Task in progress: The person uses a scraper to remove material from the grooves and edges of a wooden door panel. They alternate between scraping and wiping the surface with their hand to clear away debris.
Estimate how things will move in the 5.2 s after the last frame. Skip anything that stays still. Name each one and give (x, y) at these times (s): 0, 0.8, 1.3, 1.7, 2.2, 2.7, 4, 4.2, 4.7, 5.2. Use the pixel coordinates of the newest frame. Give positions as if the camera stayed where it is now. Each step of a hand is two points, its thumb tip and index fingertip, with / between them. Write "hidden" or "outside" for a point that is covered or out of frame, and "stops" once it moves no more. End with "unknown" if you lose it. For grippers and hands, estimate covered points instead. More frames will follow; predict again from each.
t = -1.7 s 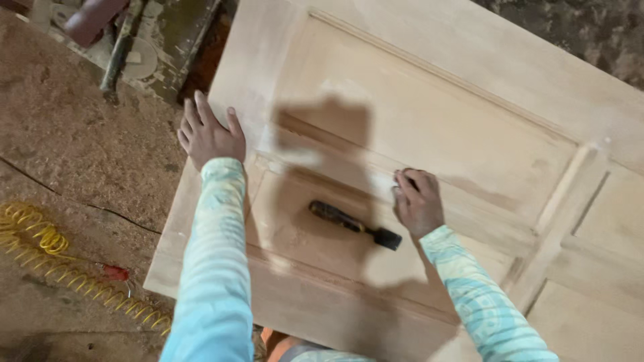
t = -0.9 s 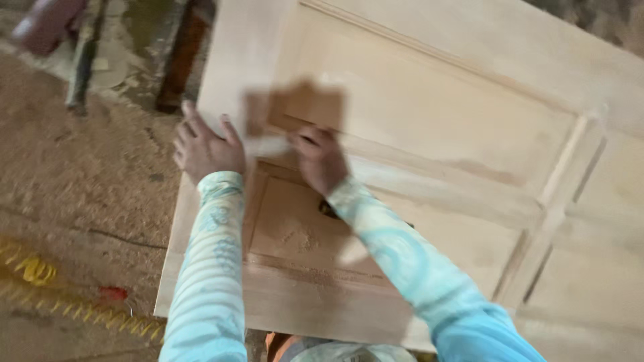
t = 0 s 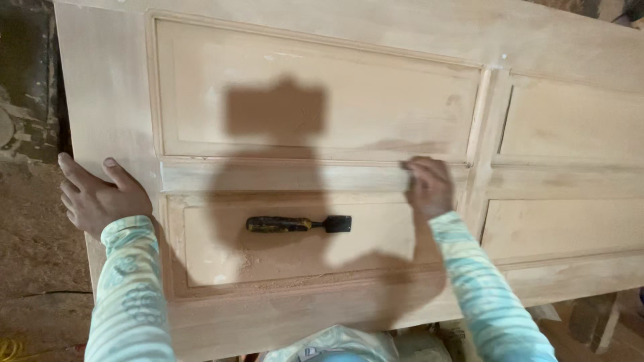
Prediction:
small folded piece of maroon sandpaper: (406, 165) (370, 161) (325, 158) (284, 155) (262, 154) (201, 155) (187, 156) (298, 146) (363, 148) (418, 148)
left hand: (109, 161)/(57, 156) (110, 164)/(62, 155) (107, 160)/(58, 160) (109, 167)/(59, 164) (115, 166)/(63, 166) (119, 167)/(69, 167) (126, 162)/(75, 161) (111, 157)/(67, 158) (106, 159)/(66, 160) (111, 168)/(71, 164)
right hand: (416, 171)/(404, 166) (379, 162)/(377, 157) (285, 158)/(284, 158) (283, 155)/(274, 155) (248, 152)/(244, 155) (202, 155)/(198, 151) (212, 156)/(205, 154) (285, 146)/(283, 147) (357, 141)/(350, 146) (426, 145)/(414, 149)

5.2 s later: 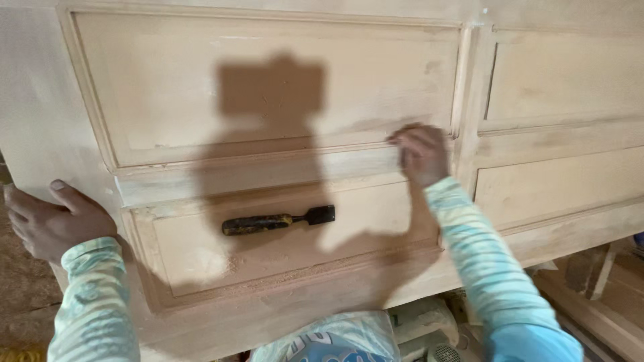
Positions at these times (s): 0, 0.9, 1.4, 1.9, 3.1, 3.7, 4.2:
chisel with black and yellow handle: (279, 220) (288, 224) (158, 149) (124, 101) (121, 124) (121, 123) (115, 128)
small folded piece of maroon sandpaper: (393, 140) (385, 207) stops
left hand: (55, 192)/(7, 191) (65, 184)/(12, 190) (65, 188)/(12, 195) (68, 183)/(11, 190) (71, 181)/(13, 187) stops
right hand: (401, 137)/(388, 142) (296, 220)/(288, 216) (166, 153)/(170, 149) (125, 137)/(139, 113) (129, 125)/(136, 108) (136, 125)/(140, 107) (129, 126)/(128, 110)

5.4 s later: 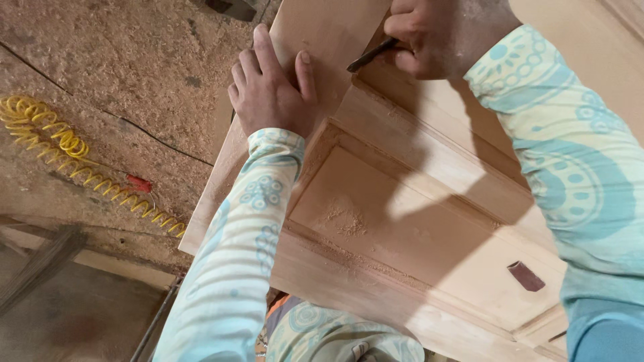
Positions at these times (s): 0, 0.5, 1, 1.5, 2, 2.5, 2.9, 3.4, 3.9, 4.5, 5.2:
chisel with black and yellow handle: (384, 46) (386, 48) (372, 105) (367, 108) (363, 104) (363, 99) (448, 74) (535, 101) stops
small folded piece of maroon sandpaper: (525, 276) (525, 276) (525, 276) (525, 276) (525, 276) (525, 276) (525, 276) (525, 276) (526, 274) (378, 88) (354, 67)
right hand: (395, 53)/(412, 37) (402, 54)/(424, 39) (379, 116)/(369, 83) (376, 120)/(360, 89) (369, 120)/(357, 84) (365, 112)/(366, 77) (453, 91)/(449, 76) (590, 148)/(603, 133) (527, 290)/(549, 288) (405, 109)/(399, 90) (379, 87)/(362, 67)

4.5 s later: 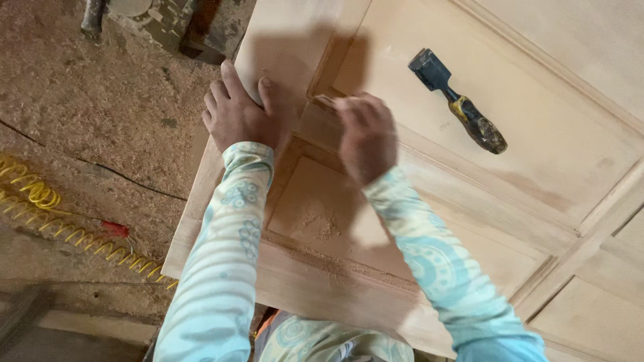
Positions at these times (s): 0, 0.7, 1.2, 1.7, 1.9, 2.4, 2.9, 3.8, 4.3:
small folded piece of maroon sandpaper: (326, 101) (300, 83) (311, 73) (345, 111) (360, 122) (482, 182) (522, 209) (571, 247) (634, 199)
left hand: (263, 80)/(219, 61) (263, 77)/(219, 56) (263, 77)/(220, 54) (264, 77)/(221, 56) (265, 79)/(219, 60) (260, 82)/(222, 64) (256, 97)/(229, 98) (303, 93)/(253, 84) (324, 88)/(273, 75)
right hand: (353, 118)/(345, 101) (328, 100)/(312, 85) (328, 95)/(312, 85) (365, 132)/(351, 118) (369, 137)/(360, 124) (468, 193)/(465, 183) (512, 220)/(514, 210) (548, 239)/(554, 243) (590, 189)/(596, 196)

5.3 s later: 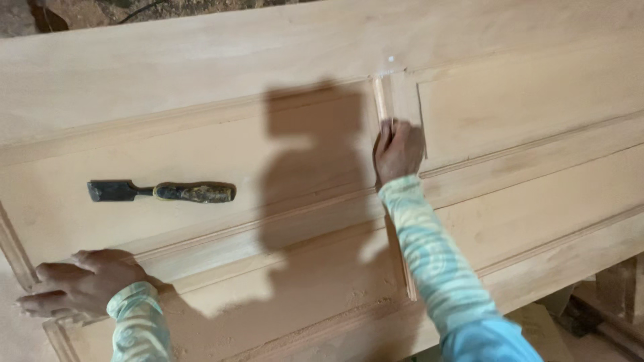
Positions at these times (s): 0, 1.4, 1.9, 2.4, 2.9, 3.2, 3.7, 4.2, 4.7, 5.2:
small folded piece of maroon sandpaper: (388, 126) (389, 140) (384, 134) hidden hidden hidden (402, 146) (384, 90) hidden hidden
left hand: (69, 252)/(35, 273) (84, 253)/(50, 266) (81, 246)/(48, 262) (90, 249)/(52, 260) (86, 247)/(57, 263) (91, 256)/(57, 266) (109, 261)/(93, 273) (113, 256)/(72, 275) (104, 254)/(65, 275) (102, 255)/(67, 272)
right hand: (384, 120)/(391, 125) (384, 139)/(392, 134) (383, 126)/(387, 132) (384, 114)/(387, 117) (381, 108)/(384, 110) (380, 104)/(385, 108) (399, 140)/(403, 144) (387, 102)/(392, 105) (384, 102)/(389, 104) (382, 90)/(387, 92)

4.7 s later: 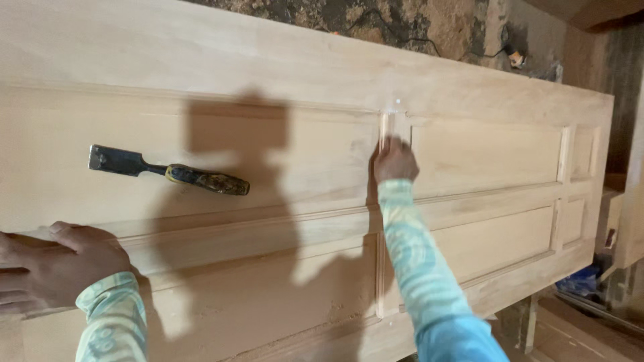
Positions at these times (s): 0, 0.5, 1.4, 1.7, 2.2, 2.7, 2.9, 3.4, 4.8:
left hand: (54, 224)/outside (55, 223)/outside (51, 226)/outside (43, 224)/outside (47, 213)/outside (46, 208)/outside (42, 203)/outside (25, 203)/outside (4, 204)/outside
right hand: (387, 137)/(390, 140) (387, 127)/(389, 129) (383, 116)/(386, 123) (380, 119)/(386, 115) (297, 112)/(315, 89) (221, 93)/(227, 15) (104, 63)/outside outside outside

